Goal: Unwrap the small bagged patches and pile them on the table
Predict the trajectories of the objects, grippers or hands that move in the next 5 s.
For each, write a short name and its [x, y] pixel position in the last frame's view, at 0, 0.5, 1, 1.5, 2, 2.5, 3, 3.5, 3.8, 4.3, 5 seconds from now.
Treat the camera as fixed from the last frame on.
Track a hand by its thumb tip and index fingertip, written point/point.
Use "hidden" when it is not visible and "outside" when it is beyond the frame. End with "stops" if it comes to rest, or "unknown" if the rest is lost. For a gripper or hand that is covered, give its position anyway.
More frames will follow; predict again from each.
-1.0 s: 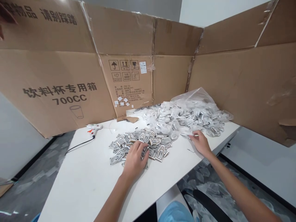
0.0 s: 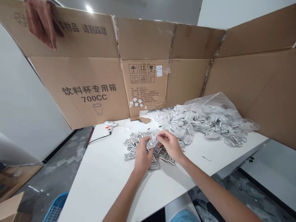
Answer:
small clear plastic bag: [154, 139] [155, 127] hidden hidden hidden hidden hidden hidden hidden hidden hidden
small clear plastic bag: hidden hidden [188, 139] [188, 139] [185, 137] [178, 137] [159, 146] [150, 140] [147, 140] [151, 139] [158, 135]
black-and-white patch: hidden hidden hidden hidden hidden [179, 140] [158, 149] [149, 142] [147, 143] [151, 142] [158, 138]
left hand: [150, 146]/[151, 138] [151, 145]/[149, 139] [153, 146]/[154, 144] [154, 145]/[154, 143] [154, 146]/[155, 145] [160, 150]/[159, 144] [158, 148]/[158, 145] [151, 140]/[146, 136] [149, 140]/[146, 137] [152, 143]/[148, 136] [157, 147]/[155, 138]
right hand: [157, 136]/[158, 137] [161, 119]/[161, 121] unknown

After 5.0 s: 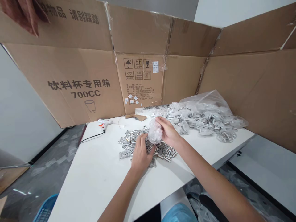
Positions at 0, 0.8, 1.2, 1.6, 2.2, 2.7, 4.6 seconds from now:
black-and-white patch: [154, 136] [151, 145] [150, 146] hidden hidden hidden hidden
left hand: [153, 145]/[151, 136] [148, 148]/[152, 144] [150, 145]/[152, 143] [156, 147]/[160, 139] [158, 147]/[161, 138] [157, 147]/[158, 135] [152, 142]/[146, 134]
right hand: [155, 118]/[157, 122] [158, 122]/[155, 123] [161, 133]/[164, 135] unknown

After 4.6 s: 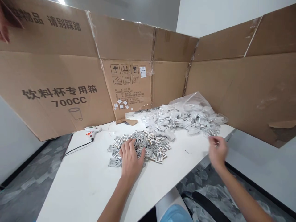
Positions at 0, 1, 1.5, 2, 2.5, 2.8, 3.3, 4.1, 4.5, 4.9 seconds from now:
small clear plastic bag: hidden [149, 154] [144, 152] [146, 146] [144, 151] [148, 142] hidden hidden hidden hidden
black-and-white patch: hidden [150, 154] [144, 152] [144, 149] [141, 158] [141, 156] [132, 144] hidden hidden hidden
left hand: [142, 148]/[137, 140] [146, 159]/[149, 145] [147, 152]/[142, 151] [149, 152]/[141, 146] [149, 156]/[142, 146] [150, 154]/[145, 146] [133, 145]/[133, 141] [140, 150]/[141, 149] [142, 150]/[143, 150] [147, 150]/[144, 143]

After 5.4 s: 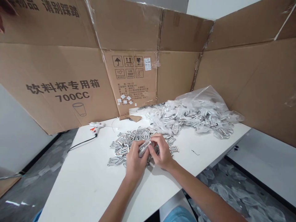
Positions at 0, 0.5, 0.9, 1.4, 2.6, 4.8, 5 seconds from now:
small clear plastic bag: [145, 146] [142, 142] [146, 140] [149, 144] [145, 133] hidden hidden
black-and-white patch: [144, 148] [141, 144] [145, 141] [146, 147] [142, 148] hidden hidden
left hand: [147, 147]/[146, 143] [146, 146]/[141, 140] [146, 145]/[144, 138] [139, 143]/[140, 143] [148, 148]/[140, 137] [172, 196]/[176, 187] [153, 182]/[158, 181]
right hand: [151, 146]/[150, 142] [150, 146]/[146, 145] [154, 143]/[153, 146] [159, 136]/[159, 141] [146, 128]/[149, 129] [183, 129]/[185, 128] [173, 129]/[178, 127]

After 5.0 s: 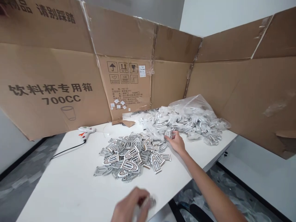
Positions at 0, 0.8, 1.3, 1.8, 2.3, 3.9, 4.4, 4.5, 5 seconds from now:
small clear plastic bag: [169, 133] [143, 141] [136, 147] [142, 151] [147, 146] hidden hidden hidden hidden
black-and-white patch: [169, 134] [143, 143] [135, 148] [141, 154] [146, 151] hidden hidden hidden hidden
small bagged patch: [147, 204] [137, 152] hidden hidden hidden hidden hidden hidden hidden
left hand: [143, 195]/[148, 193] [144, 146]/[142, 143] [146, 149]/[139, 146] [138, 145]/[144, 145] [140, 147]/[145, 146] [146, 156]/[144, 156] [160, 172]/[158, 163] [159, 165]/[156, 160] [165, 182]/[160, 162]
right hand: [166, 136]/[171, 134] [148, 136]/[148, 141] [142, 141]/[144, 144] [147, 141]/[149, 143] [153, 137]/[155, 143] unknown

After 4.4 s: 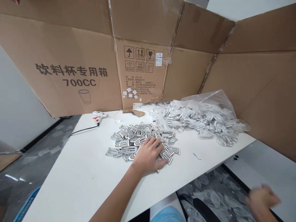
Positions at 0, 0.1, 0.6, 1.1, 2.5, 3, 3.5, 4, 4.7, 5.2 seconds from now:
small clear plastic bag: hidden hidden [171, 125] [164, 145] [158, 145] [159, 143] [178, 132] hidden hidden hidden
black-and-white patch: hidden hidden [173, 126] [164, 147] [158, 146] [157, 145] [153, 149] [176, 168] hidden hidden
left hand: [169, 161]/[166, 152] [168, 154]/[164, 150] [173, 171]/[169, 152] [169, 156]/[163, 137] [169, 151]/[162, 144] [168, 150]/[162, 143] [159, 142]/[158, 142] [180, 180]/[181, 168] [182, 176]/[175, 160] [173, 160]/[171, 158]

